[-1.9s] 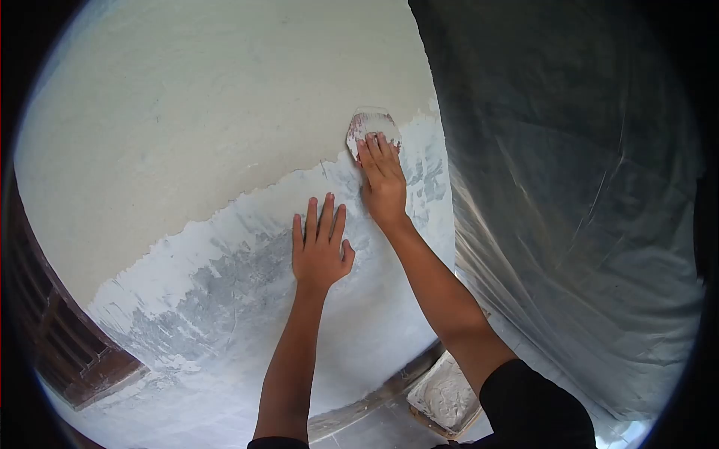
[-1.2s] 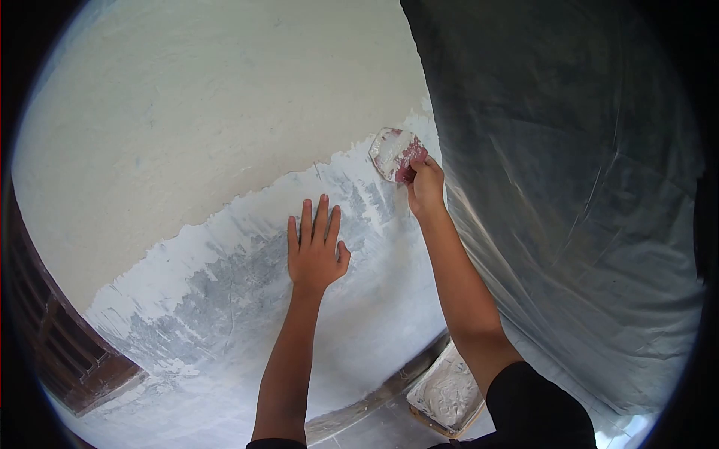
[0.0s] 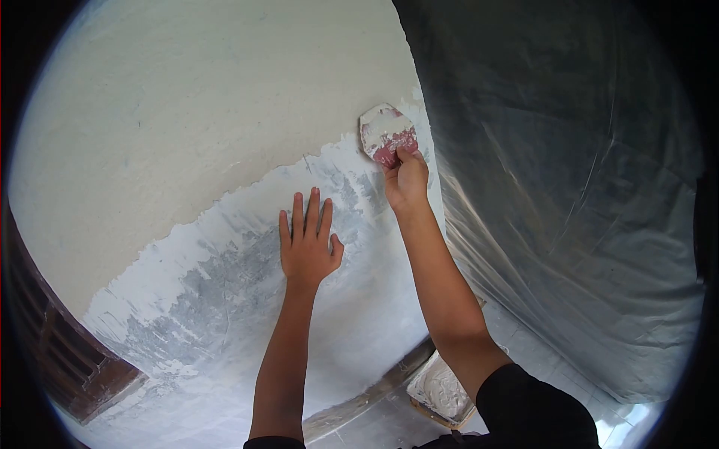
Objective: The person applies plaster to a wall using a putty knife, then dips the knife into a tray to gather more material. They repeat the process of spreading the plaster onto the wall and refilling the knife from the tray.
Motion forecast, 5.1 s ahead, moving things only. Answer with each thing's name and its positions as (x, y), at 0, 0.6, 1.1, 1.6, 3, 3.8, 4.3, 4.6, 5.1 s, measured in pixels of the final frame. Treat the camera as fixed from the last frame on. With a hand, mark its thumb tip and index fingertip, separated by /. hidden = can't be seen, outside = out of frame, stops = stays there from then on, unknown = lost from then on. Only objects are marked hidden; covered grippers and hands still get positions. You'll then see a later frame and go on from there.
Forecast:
plaster-covered red putty knife: (386, 135) (396, 151) (374, 133) (371, 163) (378, 138) (407, 131) (415, 124) (417, 132) (412, 105)
right hand: (401, 150)/(400, 140) (407, 159)/(404, 151) (383, 167)/(372, 140) (377, 192)/(372, 169) (380, 174)/(371, 148) (403, 161)/(402, 135) (432, 134)/(431, 120) (430, 140)/(426, 131) (423, 137)/(423, 112)

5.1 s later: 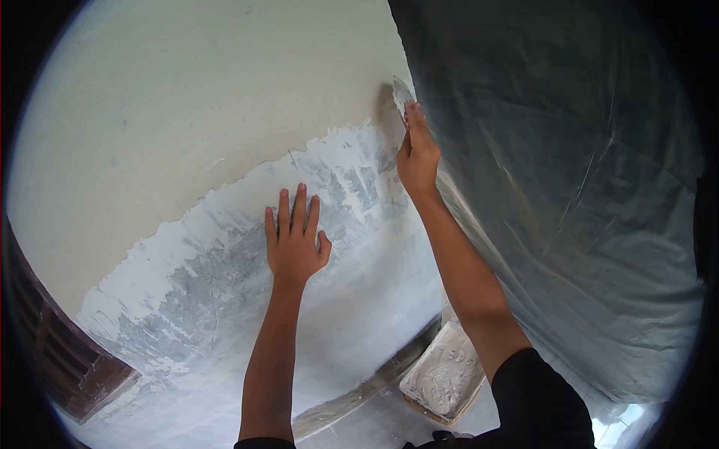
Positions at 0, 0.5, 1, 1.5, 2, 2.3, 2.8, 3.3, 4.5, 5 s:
plaster-covered red putty knife: (402, 99) (384, 119) (444, 205) (469, 325) (475, 381) (471, 402) (481, 396) (470, 400) (460, 370) (459, 372)
right hand: (413, 131)/(413, 106) (393, 155)/(384, 124) (456, 218)/(454, 204) (478, 328)/(475, 320) (482, 381)/(479, 378) (478, 400)/(476, 398) (487, 400)/(485, 394) (478, 414)/(470, 408) (464, 366)/(462, 361) (463, 364)/(460, 362)

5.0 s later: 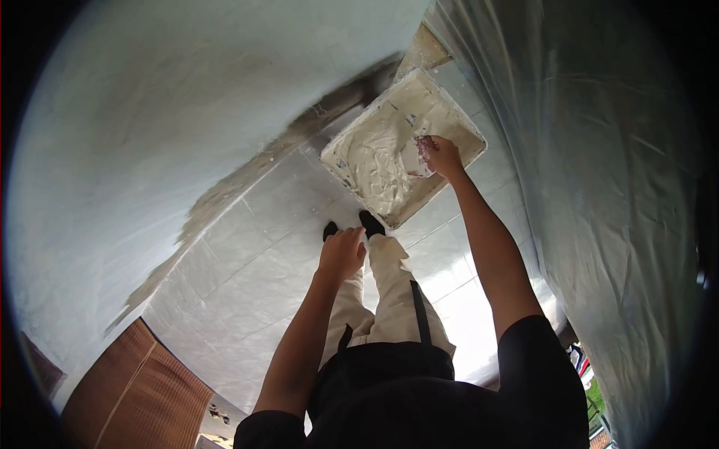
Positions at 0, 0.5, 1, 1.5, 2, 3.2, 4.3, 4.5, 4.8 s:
plaster-covered red putty knife: (418, 156) (415, 154) (430, 151) (437, 158) (443, 158) (430, 165) hidden hidden hidden
right hand: (427, 147)/(422, 142) (424, 150)/(422, 141) (441, 152)/(442, 143) (452, 149)/(448, 151) (444, 150)/(447, 152) (428, 162)/(434, 165) unknown

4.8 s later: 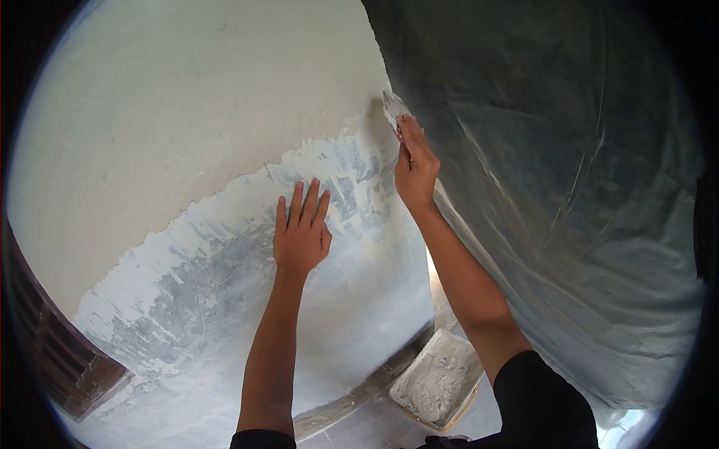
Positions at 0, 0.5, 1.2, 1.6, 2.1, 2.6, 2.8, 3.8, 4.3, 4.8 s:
plaster-covered red putty knife: (397, 112) (382, 117) (388, 126) (388, 124) (384, 117) (394, 117) (386, 121) (374, 131) (394, 122) (400, 122)
right hand: (405, 142)/(402, 118) (385, 144)/(380, 120) (393, 155)/(384, 131) (392, 153)/(385, 130) (388, 148)/(381, 124) (415, 126)/(408, 115) (403, 128)/(395, 119) (379, 164)/(369, 136) (396, 154)/(389, 127) (403, 153)/(396, 128)

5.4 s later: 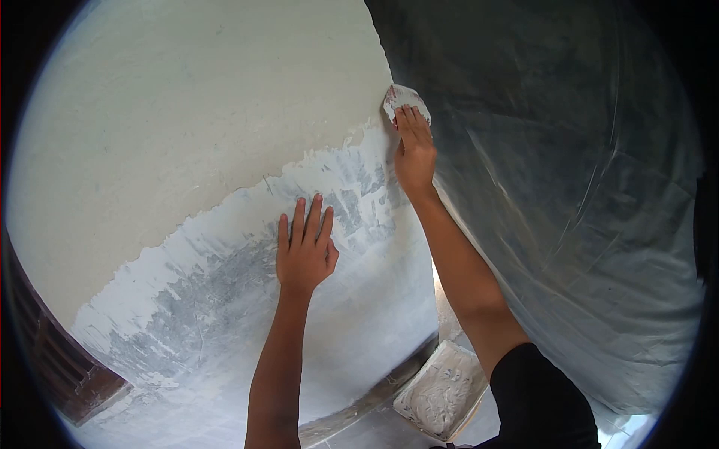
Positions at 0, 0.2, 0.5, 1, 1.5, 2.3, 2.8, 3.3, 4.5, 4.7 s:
plaster-covered red putty knife: (404, 107) (412, 126) (395, 107) (397, 106) (383, 116) (408, 136) (417, 145) (381, 136) (444, 377) (441, 400)
right hand: (405, 137)/(398, 113) (412, 153)/(406, 129) (400, 141)/(389, 115) (401, 144)/(392, 116) (390, 157)/(378, 129) (415, 159)/(415, 140) (431, 154)/(427, 142) (387, 173)/(372, 149) (453, 375)/(450, 372) (448, 398)/(446, 395)

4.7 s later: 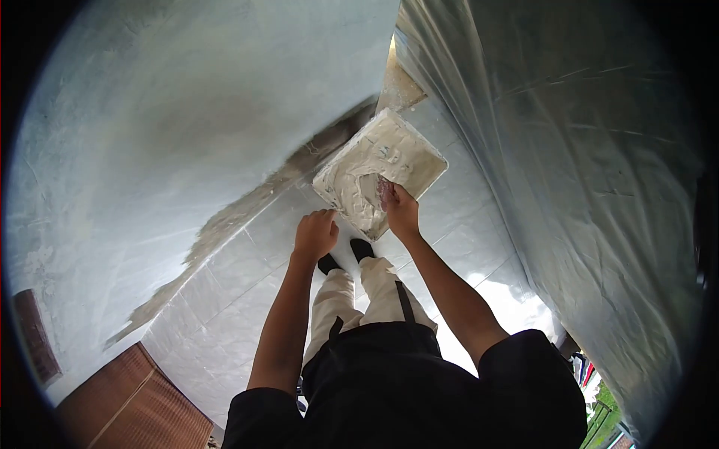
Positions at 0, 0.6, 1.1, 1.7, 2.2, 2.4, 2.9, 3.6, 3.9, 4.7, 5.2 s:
plaster-covered red putty knife: (377, 192) (360, 228) (357, 235) (368, 237) (357, 252) (373, 247) (404, 197) (385, 186) (390, 188) (396, 191) (395, 164)
left hand: (331, 223)/(333, 214) (329, 255)/(331, 245) (320, 261)/(322, 252) (321, 261)/(322, 251) (320, 262)/(322, 253) (323, 260)/(324, 250) (326, 257)/(327, 248) (334, 252)/(336, 242) (331, 252)/(333, 243) (335, 251)/(335, 241) (338, 238)/(338, 227)
right hand: (387, 190)/(384, 185) (355, 244)/(354, 226) (342, 252)/(345, 235) (374, 247)/(378, 240) (361, 263)/(362, 261) (378, 257)/(381, 256) (410, 206)/(412, 200) (393, 180)/(390, 172) (397, 178)/(396, 173) (407, 183)/(406, 179) (409, 167)/(407, 155)

